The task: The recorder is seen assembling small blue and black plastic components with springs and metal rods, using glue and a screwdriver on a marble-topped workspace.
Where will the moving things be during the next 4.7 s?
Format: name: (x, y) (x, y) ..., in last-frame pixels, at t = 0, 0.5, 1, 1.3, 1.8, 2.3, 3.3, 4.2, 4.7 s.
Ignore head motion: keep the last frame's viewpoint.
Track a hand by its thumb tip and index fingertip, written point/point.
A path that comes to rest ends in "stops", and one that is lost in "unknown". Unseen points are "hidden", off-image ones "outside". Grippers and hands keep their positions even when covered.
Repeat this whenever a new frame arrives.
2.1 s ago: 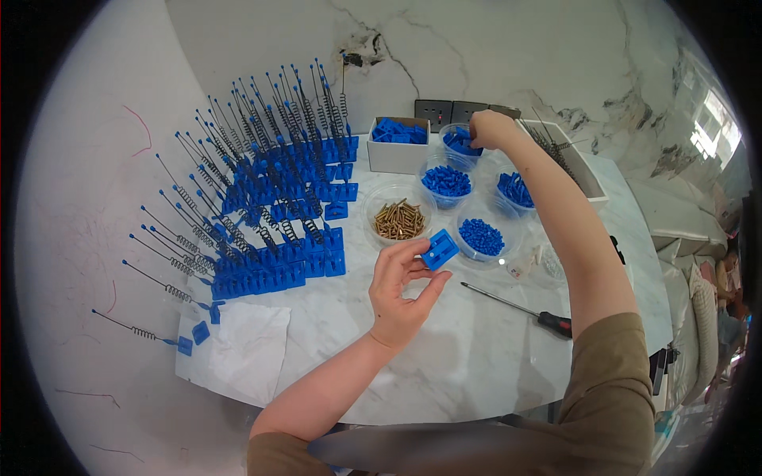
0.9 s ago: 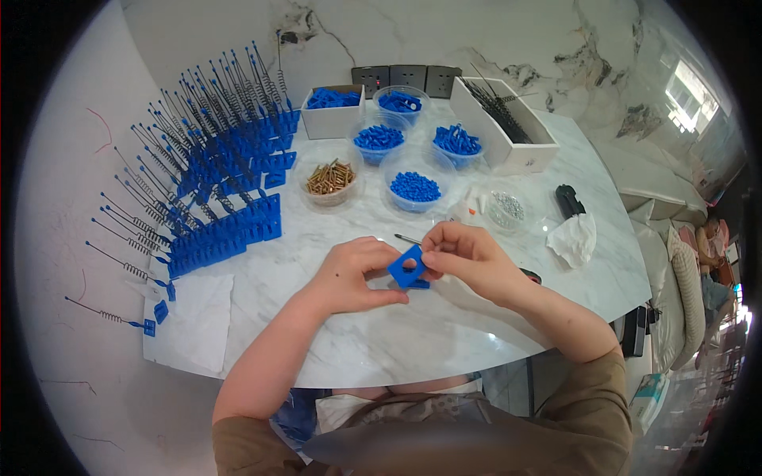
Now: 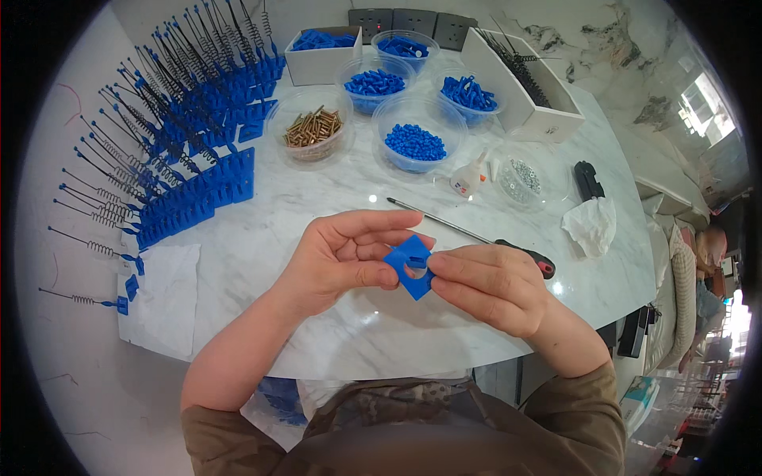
blue square plate with round hole: (413, 267) (413, 250) (412, 243) (400, 230) (415, 243) (415, 243) (404, 230) stops
small white glue bottle: (468, 177) (468, 177) (468, 177) (468, 177) (468, 177) (468, 177) (456, 214) (473, 215) (470, 222)
left hand: (395, 280)/(410, 213) (413, 287)/(411, 224) (407, 272)/(390, 211) (396, 256)/(361, 199) (403, 272)/(369, 212) (406, 274)/(373, 214) (398, 258)/(359, 219) (401, 264)/(361, 204) (401, 265)/(362, 204)
right hand: (453, 295)/(443, 278) (445, 290)/(436, 267) (442, 286)/(431, 261) (496, 195)/(523, 172) (478, 182)/(495, 167) (475, 184)/(490, 171) (466, 219)/(443, 196) (476, 234)/(474, 199) (475, 240)/(471, 206)

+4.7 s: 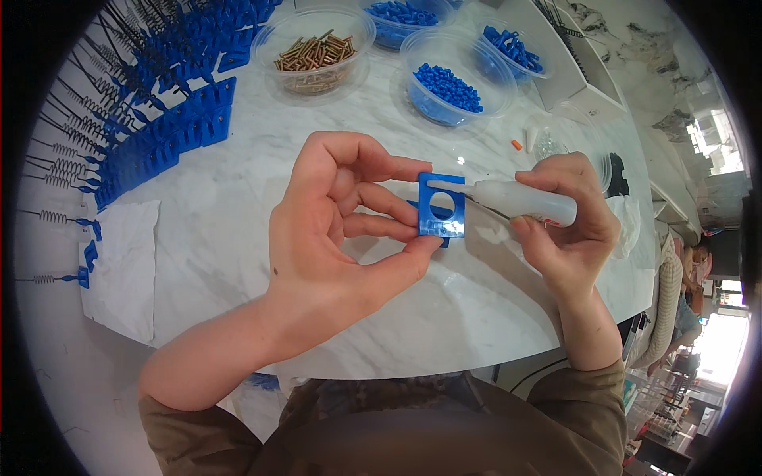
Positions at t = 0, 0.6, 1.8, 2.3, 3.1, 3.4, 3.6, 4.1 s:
blue square plate with round hole: (442, 206) (439, 204) (439, 205) (439, 205) (436, 201) (435, 200) (430, 195) (427, 188)
small white glue bottle: (524, 201) (520, 199) (516, 208) (533, 196) (533, 195) (536, 195) (541, 191) (539, 203)
left hand: (427, 245)/(385, 156) (426, 242)/(387, 160) (427, 244)/(388, 163) (422, 244)/(383, 166) (419, 237)/(376, 163) (417, 238)/(374, 164) (417, 233)/(373, 162) (413, 225)/(365, 154)
right hand: (517, 222)/(524, 181) (515, 222)/(520, 181) (517, 222)/(525, 181) (531, 215)/(539, 173) (531, 213)/(540, 174) (531, 215)/(540, 174) (537, 211)/(546, 167) (546, 221)/(543, 176)

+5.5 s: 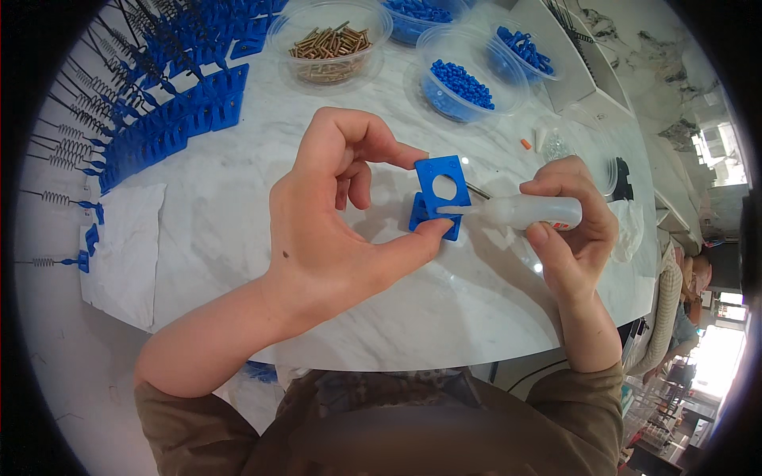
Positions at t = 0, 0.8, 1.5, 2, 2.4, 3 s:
small white glue bottle: (532, 212) (557, 184) (527, 158) (519, 142) (521, 141) (530, 143)
right hand: (527, 231)/(530, 191) (571, 205)/(544, 153) (517, 176)/(528, 146) (517, 157)/(527, 131) (517, 156)/(536, 117) (562, 156)/(624, 112)

